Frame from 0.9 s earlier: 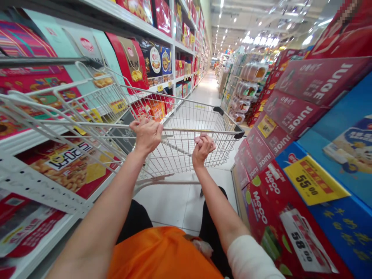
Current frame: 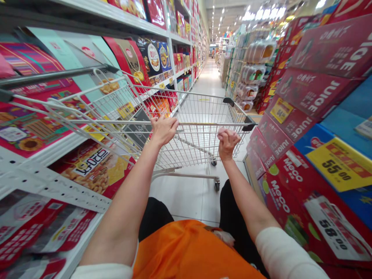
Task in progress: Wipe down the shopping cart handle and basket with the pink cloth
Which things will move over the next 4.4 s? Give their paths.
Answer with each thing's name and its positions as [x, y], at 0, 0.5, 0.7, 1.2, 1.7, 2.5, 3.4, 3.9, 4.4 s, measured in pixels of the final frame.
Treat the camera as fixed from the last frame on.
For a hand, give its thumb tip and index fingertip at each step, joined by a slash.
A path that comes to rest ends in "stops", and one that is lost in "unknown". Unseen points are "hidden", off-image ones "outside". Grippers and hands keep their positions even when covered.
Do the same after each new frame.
pink cloth: [224, 136] [199, 133] [224, 136] [195, 135] [240, 136] [223, 141] [234, 145] [211, 144] [216, 148]
right hand: [221, 135]/[219, 134] [194, 138]/[190, 135] [222, 136]/[219, 136] [192, 139]/[188, 137] [240, 140]/[237, 136] [222, 144]/[217, 141] [231, 145]/[229, 144] [209, 146]/[207, 144] [213, 151]/[209, 149]

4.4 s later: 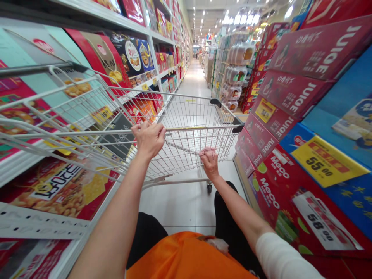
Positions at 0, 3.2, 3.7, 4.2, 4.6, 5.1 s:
metal wire shopping cart: [170, 138] [157, 143] [157, 143] [157, 143] [160, 140] [162, 142]
pink cloth: [207, 153] hidden hidden [220, 139] [200, 149] [206, 149]

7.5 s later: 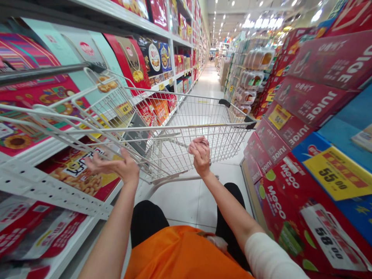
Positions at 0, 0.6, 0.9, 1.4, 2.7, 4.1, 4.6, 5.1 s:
metal wire shopping cart: [171, 133] [169, 133] [169, 132] [168, 131] [170, 131] [170, 126] [174, 126] [176, 126]
pink cloth: [199, 144] [190, 143] [192, 149] [182, 145] [178, 158] [174, 143] [166, 155] [174, 157]
left hand: [122, 149]/[96, 151] [145, 150]/[120, 149] [150, 151]/[128, 150] [148, 151]/[135, 150] [148, 164]/[144, 150] [121, 119]/[125, 113] [134, 118]/[135, 113] [148, 117]/[145, 113]
right hand: [194, 153]/[188, 148] [186, 151]/[179, 145] [186, 155]/[179, 149] [177, 153]/[168, 148] [173, 166]/[166, 161] [168, 154]/[160, 149] [165, 166]/[158, 160] [171, 163]/[163, 160]

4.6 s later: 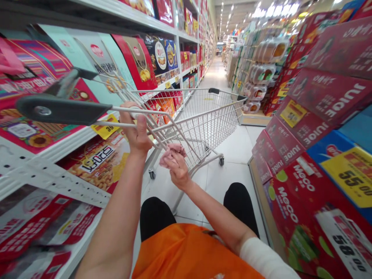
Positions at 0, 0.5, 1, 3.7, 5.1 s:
metal wire shopping cart: [180, 126] [183, 126] [187, 125] [192, 123] [185, 124]
pink cloth: [173, 154] [180, 156] [188, 161] [182, 118] [194, 104]
left hand: [141, 118]/[142, 113] [155, 117]/[152, 112] [159, 117]/[156, 113] [189, 157]/[178, 150] [130, 76]/[139, 98]
right hand: [172, 165]/[165, 159] [177, 162]/[170, 158] [184, 168]/[180, 163] [181, 130]/[171, 114] [200, 109]/[186, 97]

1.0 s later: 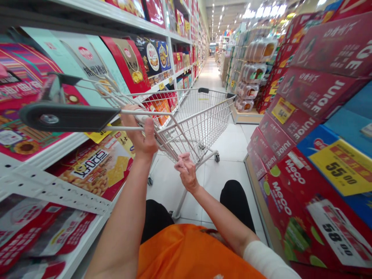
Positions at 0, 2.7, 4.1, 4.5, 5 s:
metal wire shopping cart: [177, 126] [185, 123] [175, 124] [178, 120] [174, 121]
pink cloth: [183, 161] [172, 118] [183, 104] [195, 102] [196, 106]
left hand: [148, 119]/[145, 115] [184, 157]/[173, 151] [115, 78]/[126, 100] [122, 77]/[134, 98] [130, 74]/[137, 96]
right hand: [178, 169]/[174, 164] [172, 131]/[161, 115] [190, 109]/[174, 97] [197, 104]/[188, 89] [197, 115]/[198, 94]

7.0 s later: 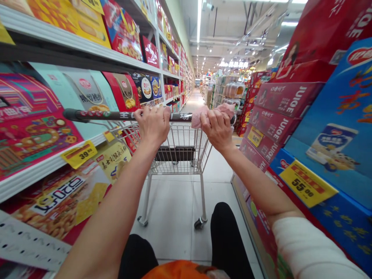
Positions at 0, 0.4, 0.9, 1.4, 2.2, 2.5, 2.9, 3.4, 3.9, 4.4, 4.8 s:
metal wire shopping cart: [177, 146] [181, 144] [179, 144] [175, 140] [180, 139] [179, 139] [180, 139] [177, 138] [178, 140] [181, 140] [185, 145]
pink cloth: [210, 115] [222, 125] [210, 116] [212, 115] [228, 112] [221, 114] [213, 105] [200, 114] [174, 116] [218, 111] [182, 111]
left hand: [169, 108]/[169, 116] [179, 110]/[179, 117] [175, 110]/[175, 117] [126, 101]/[123, 122] [142, 108]/[137, 118] [143, 108]/[140, 117] [143, 109]/[141, 117] [142, 108]/[142, 117] [141, 110]/[142, 119] [156, 111]/[155, 118] [162, 111]/[158, 119]
right hand: [207, 127]/[200, 117] [214, 127]/[214, 125] [204, 118]/[201, 119] [214, 120]/[212, 119] [222, 111]/[220, 110] [216, 112]/[218, 111] [216, 87]/[215, 86] [194, 121]/[194, 110] [171, 113]/[175, 116] [212, 110]/[210, 110] [173, 119]/[167, 112]

